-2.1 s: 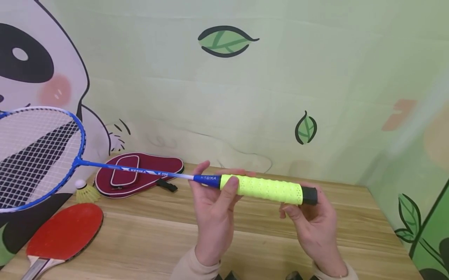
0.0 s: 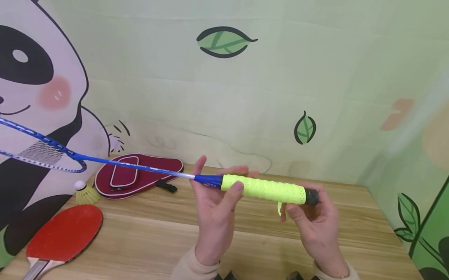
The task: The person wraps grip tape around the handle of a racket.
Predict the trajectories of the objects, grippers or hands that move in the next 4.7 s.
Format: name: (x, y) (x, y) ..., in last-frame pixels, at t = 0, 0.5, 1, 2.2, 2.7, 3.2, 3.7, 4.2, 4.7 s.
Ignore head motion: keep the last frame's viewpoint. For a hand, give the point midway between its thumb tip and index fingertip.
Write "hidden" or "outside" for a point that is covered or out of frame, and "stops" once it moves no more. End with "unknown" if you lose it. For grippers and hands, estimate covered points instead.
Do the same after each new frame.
right hand: (280, 191) (278, 192) (279, 190) (281, 192) (283, 189) (283, 188) (282, 189) (284, 187) (286, 183)

